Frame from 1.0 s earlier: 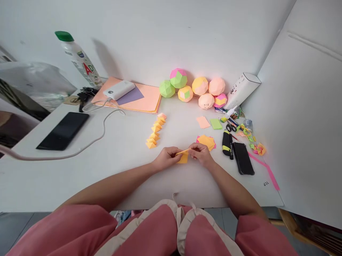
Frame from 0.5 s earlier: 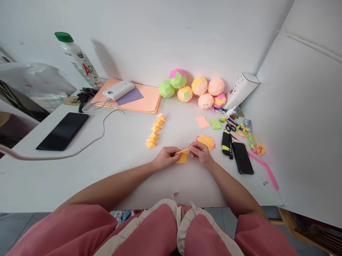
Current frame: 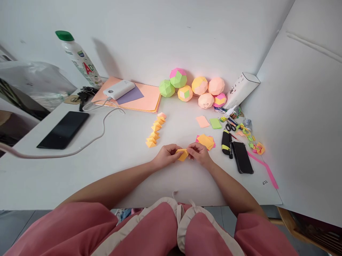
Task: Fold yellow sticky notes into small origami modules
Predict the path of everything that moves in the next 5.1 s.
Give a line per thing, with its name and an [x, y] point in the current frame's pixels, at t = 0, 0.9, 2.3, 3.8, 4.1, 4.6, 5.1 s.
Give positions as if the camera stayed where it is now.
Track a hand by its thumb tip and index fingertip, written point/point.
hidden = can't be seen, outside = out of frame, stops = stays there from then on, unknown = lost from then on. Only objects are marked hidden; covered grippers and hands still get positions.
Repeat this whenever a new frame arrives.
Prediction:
left hand: [183, 153]/[182, 154] [183, 151]/[181, 154] [180, 151]/[178, 153] [178, 146]/[181, 148] [180, 147]/[184, 147] [180, 149]/[182, 144] [183, 155]/[186, 146]
right hand: [188, 150]/[188, 151] [186, 152]/[184, 153] [186, 151]/[187, 153] [189, 148]/[188, 149] [189, 149]/[186, 145] [188, 151]/[185, 144] [187, 150]/[189, 154]

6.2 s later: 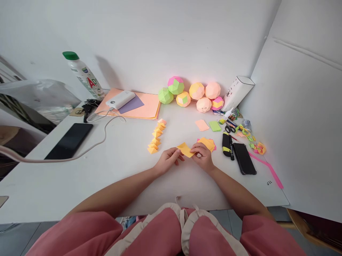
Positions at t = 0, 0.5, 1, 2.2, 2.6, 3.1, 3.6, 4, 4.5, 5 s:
left hand: [181, 151]/[182, 157] [182, 151]/[184, 155] [185, 156]/[186, 157] [182, 152]/[182, 159] [182, 153]/[182, 159] [185, 156]/[185, 158] stops
right hand: [191, 153]/[191, 154] [187, 158]/[185, 158] [187, 156]/[187, 157] [186, 156]/[187, 156] [186, 157]/[186, 156] [188, 155]/[188, 156] [187, 156]/[188, 156] [188, 155]/[189, 156] [187, 154]/[187, 155] [187, 154]/[189, 157]

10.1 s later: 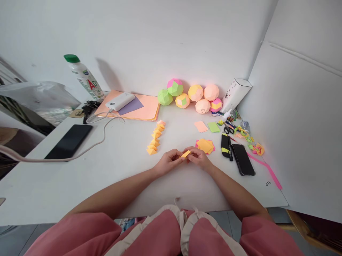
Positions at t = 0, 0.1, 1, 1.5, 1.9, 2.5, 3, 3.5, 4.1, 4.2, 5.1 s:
yellow sticky note: [186, 154] [186, 155] [185, 164] [184, 158] stops
left hand: [185, 159]/[184, 160] [185, 159]/[182, 160] [184, 161]/[183, 158] [183, 160]/[187, 152] [184, 163]/[189, 153] [183, 161]/[189, 157] [183, 161]/[188, 162] [184, 162]/[187, 164] [184, 160]/[186, 156] [182, 157]/[183, 154] [183, 157]/[183, 153]

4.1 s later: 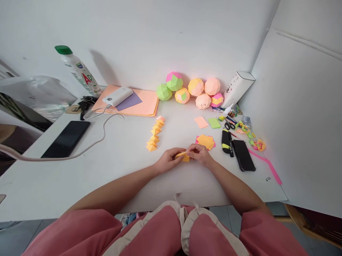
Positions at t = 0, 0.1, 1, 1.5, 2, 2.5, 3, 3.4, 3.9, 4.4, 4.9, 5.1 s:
left hand: [184, 156]/[186, 152] [182, 154]/[184, 150] [183, 153]/[183, 149] [183, 152]/[182, 154] [182, 152]/[180, 155] [180, 149]/[178, 154] [183, 154]/[182, 154] [180, 152]/[179, 154] [182, 154]/[182, 156] [180, 152]/[178, 154] [182, 154]/[181, 155] [179, 150]/[178, 153]
right hand: [187, 153]/[189, 154] [189, 151]/[189, 153] [186, 154]/[183, 151] [186, 154]/[183, 153] [187, 154]/[184, 153] [187, 153]/[184, 153] [186, 155]/[183, 155] [186, 154]/[184, 154] [185, 155]/[184, 155] [189, 154]/[191, 155] [186, 155]/[186, 157] [186, 154]/[188, 156]

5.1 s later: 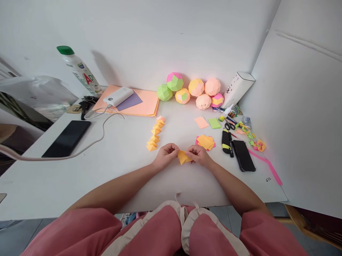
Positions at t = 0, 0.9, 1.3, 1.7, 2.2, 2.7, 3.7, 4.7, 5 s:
left hand: [179, 149]/[177, 152] [180, 149]/[178, 151] [181, 153]/[185, 145] [181, 155]/[184, 145] [184, 156]/[187, 151] [183, 154]/[187, 152] [182, 155]/[185, 156] stops
right hand: [186, 153]/[188, 155] [186, 154]/[185, 145] [186, 154]/[186, 148] [186, 154]/[188, 155] [187, 153]/[188, 154] [187, 153]/[188, 150] [187, 152]/[188, 152] [192, 147]/[190, 149] [187, 151]/[186, 152]

